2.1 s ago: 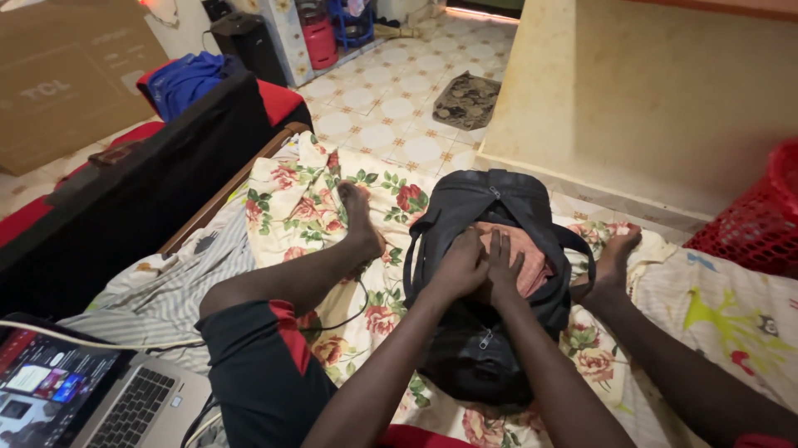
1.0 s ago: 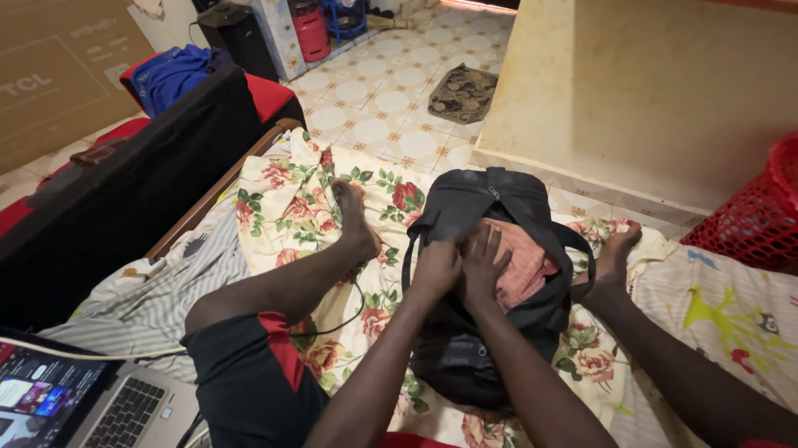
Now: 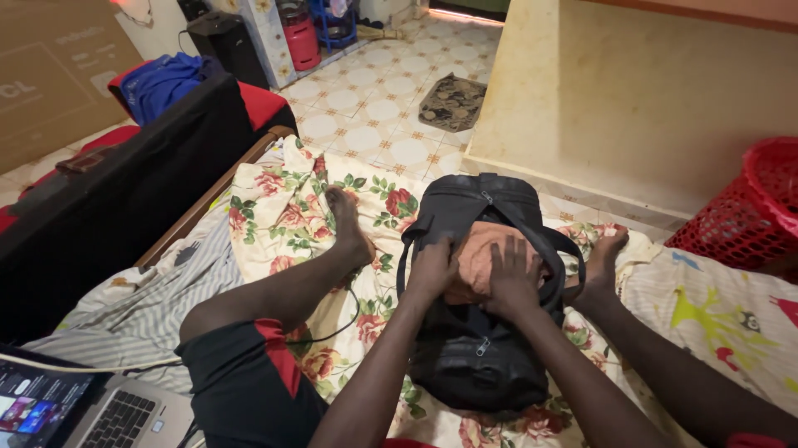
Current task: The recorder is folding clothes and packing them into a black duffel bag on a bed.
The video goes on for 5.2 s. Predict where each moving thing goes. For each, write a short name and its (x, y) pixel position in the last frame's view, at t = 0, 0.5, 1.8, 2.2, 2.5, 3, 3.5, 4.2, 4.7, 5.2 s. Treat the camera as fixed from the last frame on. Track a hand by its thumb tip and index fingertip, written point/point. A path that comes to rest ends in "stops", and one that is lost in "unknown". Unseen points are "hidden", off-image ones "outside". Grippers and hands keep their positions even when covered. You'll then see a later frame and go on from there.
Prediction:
left hand: (453, 255)/(446, 246) (453, 253)/(446, 251) (455, 255)/(449, 241) (457, 254)/(450, 250) (455, 258)/(448, 251) (455, 259)/(447, 253) (718, 389)/(731, 338) outside outside outside
right hand: (484, 298)/(493, 242) (462, 257)/(465, 227) (458, 286)/(474, 229) (463, 254)/(469, 228) (472, 281)/(476, 233) (492, 286)/(493, 239) (708, 408)/(746, 344) outside outside outside

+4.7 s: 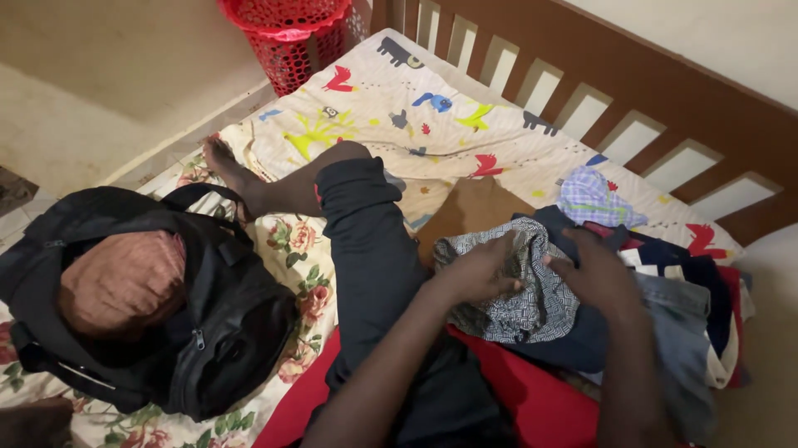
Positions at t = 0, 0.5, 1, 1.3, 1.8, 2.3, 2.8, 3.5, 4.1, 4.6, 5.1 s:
black duffel bag: (150, 305) (150, 305) (150, 305) (150, 305) (150, 305) (150, 305) (168, 318) (164, 330) (155, 326) (154, 331) (151, 331)
black-and-white patterned cloth: (517, 284) (501, 291) (409, 156) (190, 218) (177, 291) (88, 288) outside (61, 265) (36, 284) (120, 285) (134, 260)
left hand: (522, 287)/(516, 229) (494, 283)/(490, 228) (410, 199)/(351, 149) (182, 238)/(174, 212) (170, 292)/(163, 281) (101, 290)/(85, 284) (58, 280)/(30, 281) outside/(1, 289) (13, 290)/(14, 286) (4, 292)/(6, 297) (28, 296)/(27, 302)
right hand: (546, 260)/(568, 231) (514, 258)/(515, 251) (439, 129)/(430, 104) (207, 177)/(177, 152) (208, 249)/(217, 208) (113, 326)/(86, 247) (21, 243)/outside (79, 318)/(71, 301) (8, 293)/outside (71, 307)/(56, 278) (88, 279)/(98, 272)

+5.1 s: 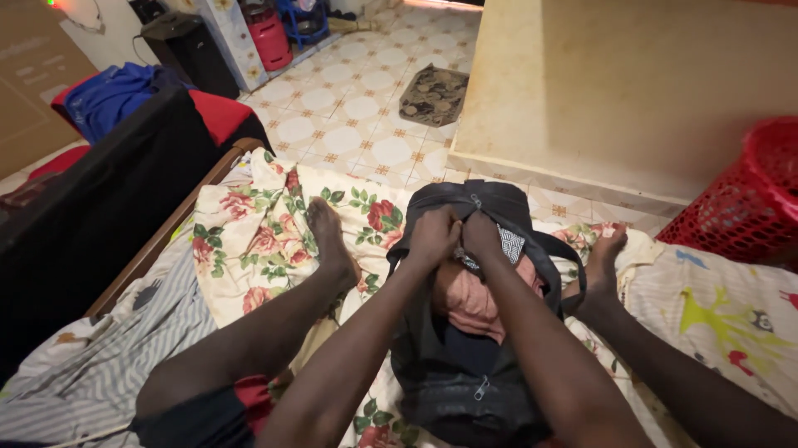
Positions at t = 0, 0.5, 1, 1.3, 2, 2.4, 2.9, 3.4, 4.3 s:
salmon pink garment: (476, 295) (476, 295) (476, 295) (476, 295) (476, 295) (494, 303) (490, 316) (489, 308) (493, 295)
black-and-white patterned cloth: (499, 246) (496, 248) (487, 240) (481, 236) (478, 237) (482, 245) stops
left hand: (461, 223)/(454, 223) (461, 225)/(452, 224) (461, 236)/(454, 232) (457, 257)/(446, 234) (450, 258)/(450, 245) (447, 293)/(438, 259) (438, 329)/(429, 289) (445, 333)/(430, 292) (444, 332)/(431, 291)
right hand: (467, 226)/(472, 227) (453, 278)/(462, 237) (462, 246)/(465, 235) (463, 259)/(467, 231) (452, 254)/(467, 231) (479, 335)/(492, 293) (493, 354)/(507, 344) (486, 354)/(507, 334) (467, 346)/(485, 325)

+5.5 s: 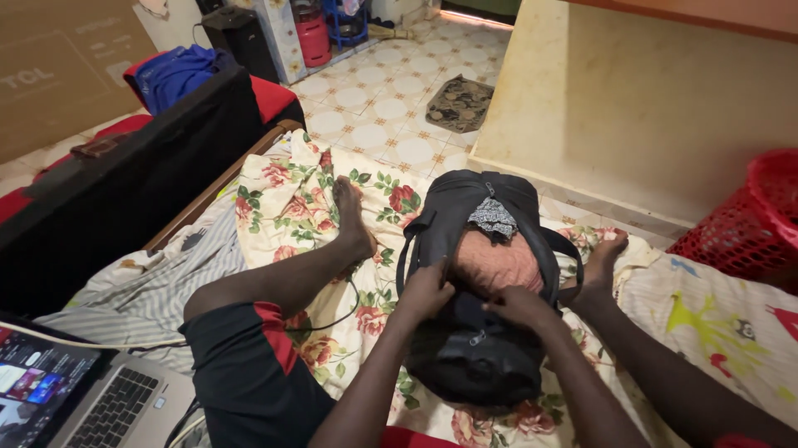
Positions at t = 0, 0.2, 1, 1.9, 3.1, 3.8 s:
black duffel bag: (478, 291) (480, 293) (478, 293) (478, 291) (473, 295) (543, 313)
salmon pink garment: (499, 263) (499, 263) (505, 259) (505, 258) (504, 262) (533, 269)
left hand: (450, 286)/(446, 265) (451, 286)/(445, 259) (450, 284)/(441, 252) (451, 280)/(441, 263) (458, 278)/(453, 262) outside
right hand: (483, 305)/(488, 297) (495, 310)/(501, 302) (454, 274)/(463, 232) (467, 266)/(474, 229) (463, 275)/(468, 241) outside

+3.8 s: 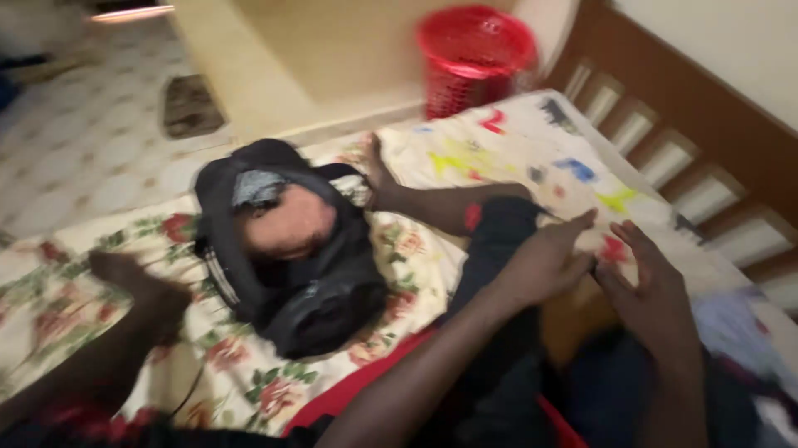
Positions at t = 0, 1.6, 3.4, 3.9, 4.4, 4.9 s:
folded light blue jeans: hidden outside outside (421, 156) (315, 202) (331, 233)
left hand: (592, 259)/(592, 211) (703, 392)/(708, 319) (670, 274)/(645, 197) (328, 161)/(336, 152) (271, 197)/(274, 186) (294, 183)/(308, 170)
right hand: (600, 269)/(618, 228) outside outside (485, 109)/(467, 88) (361, 174)/(364, 129) (346, 211)/(329, 177)

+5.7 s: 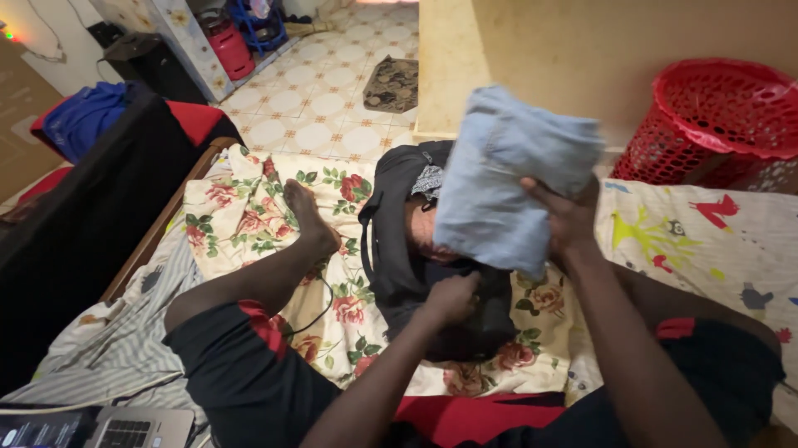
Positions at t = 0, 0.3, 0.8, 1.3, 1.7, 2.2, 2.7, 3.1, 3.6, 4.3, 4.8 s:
folded light blue jeans: (514, 180) (430, 215) (472, 225) (460, 233) (445, 252) (454, 263) (456, 271) (450, 281) (451, 271) (425, 265) (428, 265)
left hand: (478, 301)/(474, 285) (473, 307)/(471, 297) (465, 302)/(468, 286) (408, 263)/(394, 247) (395, 251)/(389, 248) (393, 258)/(386, 255) (398, 261)/(389, 253) (391, 261)/(383, 255) (423, 244)/(409, 229) (471, 281)/(470, 246) (480, 285)/(477, 253)
right hand: (525, 186)/(542, 162) (446, 208)/(460, 183) (491, 210)/(469, 186) (456, 234)/(449, 211) (438, 253)/(430, 229) (435, 267)/(434, 267) (435, 279)/(428, 274) (424, 288)/(418, 280) (482, 246)/(480, 240) (486, 275)/(471, 251) (481, 289)/(488, 268)

